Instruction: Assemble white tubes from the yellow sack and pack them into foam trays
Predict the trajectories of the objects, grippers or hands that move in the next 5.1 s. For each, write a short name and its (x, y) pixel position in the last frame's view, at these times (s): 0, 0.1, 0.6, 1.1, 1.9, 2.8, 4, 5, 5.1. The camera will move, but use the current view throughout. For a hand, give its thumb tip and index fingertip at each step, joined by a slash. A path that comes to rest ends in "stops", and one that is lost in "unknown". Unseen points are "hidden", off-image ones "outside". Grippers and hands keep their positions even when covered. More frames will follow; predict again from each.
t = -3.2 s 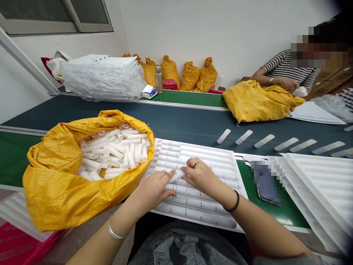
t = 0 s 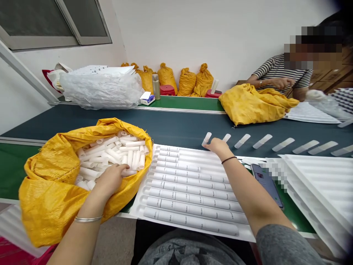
white plastic tube: hidden hidden (160, 171) (167, 180) (181, 152) hidden hidden hidden hidden
short white printed cap: hidden hidden (187, 172) (186, 175) (191, 155) hidden hidden hidden hidden
white plastic tube: hidden hidden hidden hidden hidden (127, 177) (154, 187) (196, 136) (199, 136)
short white printed cap: hidden hidden hidden hidden hidden (184, 163) (172, 183) (196, 142) (196, 142)
left hand: (121, 174)/(129, 168) (124, 168)/(129, 161) (153, 170)/(151, 165) (167, 185)/(169, 176) (143, 171)/(142, 161) (128, 179)/(129, 175) (163, 188)/(164, 178) (131, 168)/(127, 161) (134, 164)/(131, 157)

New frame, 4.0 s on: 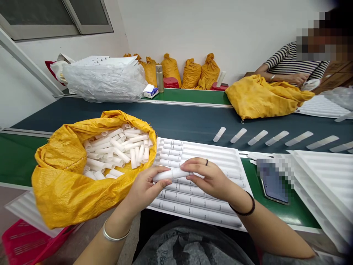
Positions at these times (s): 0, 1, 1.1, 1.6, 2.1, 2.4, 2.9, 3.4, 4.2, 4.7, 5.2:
white plastic tube: (163, 175) (205, 131) (244, 132) stops
short white printed cap: (181, 172) (202, 137) (207, 137) (234, 137) stops
white plastic tube: hidden hidden (138, 151) (155, 157) (161, 165) (163, 166) (160, 172) (167, 171) (164, 168) (170, 181) (207, 130)
short white printed cap: hidden hidden hidden (174, 150) (180, 160) (181, 160) (180, 166) (180, 165) (177, 162) (179, 177) (204, 136)
left hand: (168, 179)/(168, 170) (136, 160)/(131, 153) (139, 157)/(136, 149) (153, 161)/(154, 153) (160, 169)/(164, 158) (161, 170)/(166, 158) (166, 171)/(168, 165) (167, 174)/(170, 164) (166, 172)/(167, 161) (169, 186)/(168, 162) (139, 160)/(138, 160)
right hand: (190, 175)/(182, 168) (200, 139)/(204, 139) (196, 137)/(197, 139) (177, 149)/(174, 144) (186, 161)/(180, 154) (183, 161)/(178, 154) (184, 166)/(177, 159) (182, 161)/(178, 162) (180, 164)/(174, 154) (177, 178)/(175, 172) (203, 138)/(206, 138)

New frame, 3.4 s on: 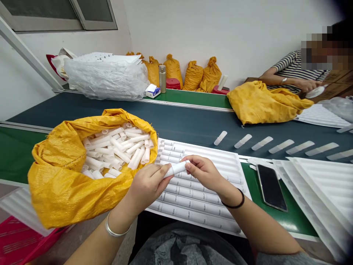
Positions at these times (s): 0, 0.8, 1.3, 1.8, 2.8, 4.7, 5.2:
white plastic tube: (167, 172) (164, 169) (169, 183) (208, 133) (218, 132) stops
short white printed cap: (180, 167) (177, 164) (178, 178) (204, 138) (213, 138) stops
left hand: (169, 177)/(172, 166) (168, 174)/(169, 163) (170, 189)/(170, 164) (140, 160)/(139, 160) (163, 170)/(166, 159) unknown
right hand: (185, 164)/(180, 164) (183, 167)/(176, 156) (178, 180)/(176, 174) (204, 141)/(207, 141) (186, 167)/(177, 158) (186, 181)/(197, 185) (200, 195)/(211, 208)

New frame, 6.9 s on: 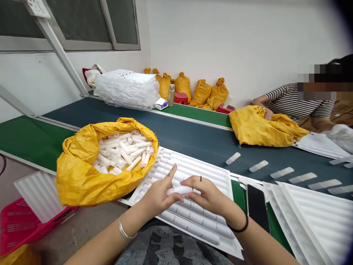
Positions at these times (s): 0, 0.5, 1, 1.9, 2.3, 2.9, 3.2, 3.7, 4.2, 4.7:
white plastic tube: (173, 191) (209, 137) (219, 142) stops
short white printed cap: (186, 189) (215, 137) (215, 147) stops
white plastic tube: hidden hidden hidden (156, 142) (159, 160) (167, 160) (165, 160) (168, 159) (173, 164) (208, 146)
short white printed cap: hidden hidden hidden (176, 152) (176, 157) (179, 157) (178, 158) (178, 157) (183, 163) (204, 149)
right hand: (186, 195)/(179, 186) (210, 148)/(212, 147) (213, 155)/(218, 154) (180, 160)/(177, 156) (186, 167)/(181, 159) (185, 165)/(181, 161) (185, 166)/(181, 162) (185, 161)/(182, 166) (185, 176)/(180, 168) (203, 151)/(205, 150)

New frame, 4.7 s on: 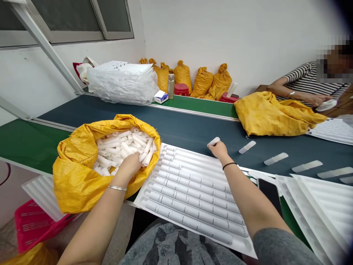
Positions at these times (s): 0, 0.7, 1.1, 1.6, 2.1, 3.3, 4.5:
white plastic tube: (216, 140) (240, 149) stops
short white printed cap: (211, 144) (234, 154) stops
white plastic tube: hidden (147, 154) (157, 161) (165, 169) (172, 169) stops
short white printed cap: hidden (179, 160) (181, 159) (183, 163) (187, 166) (184, 166) (180, 168)
left hand: (141, 161)/(141, 157) (154, 159)/(147, 149) (160, 162)/(153, 157) (172, 172)/(173, 164) (172, 174)/(175, 163) (174, 175)/(176, 167) (174, 175)/(172, 170)
right hand: (209, 145)/(211, 144) (178, 164)/(176, 159) (182, 164)/(179, 156) (188, 167)/(182, 159) (189, 166)/(184, 161) (187, 165)/(183, 163) (180, 160)/(184, 169)

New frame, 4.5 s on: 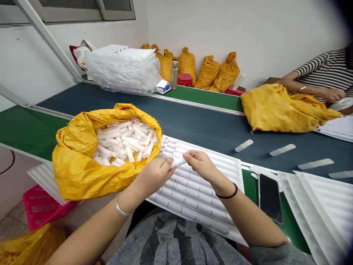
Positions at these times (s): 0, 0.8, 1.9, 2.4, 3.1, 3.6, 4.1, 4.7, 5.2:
white plastic tube: (173, 163) (171, 166) (230, 139) stops
short white printed cap: (181, 160) (183, 164) (224, 144) stops
white plastic tube: hidden hidden (136, 148) (148, 152) (156, 165) (206, 131) (219, 135) stops
short white printed cap: hidden hidden (168, 139) (161, 143) (170, 161) (202, 136) (215, 140) stops
white plastic tube: hidden hidden hidden hidden hidden hidden (138, 150) (178, 164) (172, 167)
short white printed cap: hidden hidden hidden hidden hidden hidden hidden (202, 165) (191, 165)
left hand: (174, 167)/(173, 162) (177, 169)/(168, 141) (144, 150)/(144, 145) (160, 157)/(156, 152) (170, 172)/(173, 155) (129, 150)/(132, 146) (141, 149)/(140, 144) (178, 170)/(182, 162) (176, 173)/(179, 163)
right hand: (182, 153)/(185, 162) (181, 169)/(176, 161) (173, 141)/(173, 139) (184, 155)/(176, 148) (184, 166)/(177, 158) (198, 138)/(198, 136) unknown

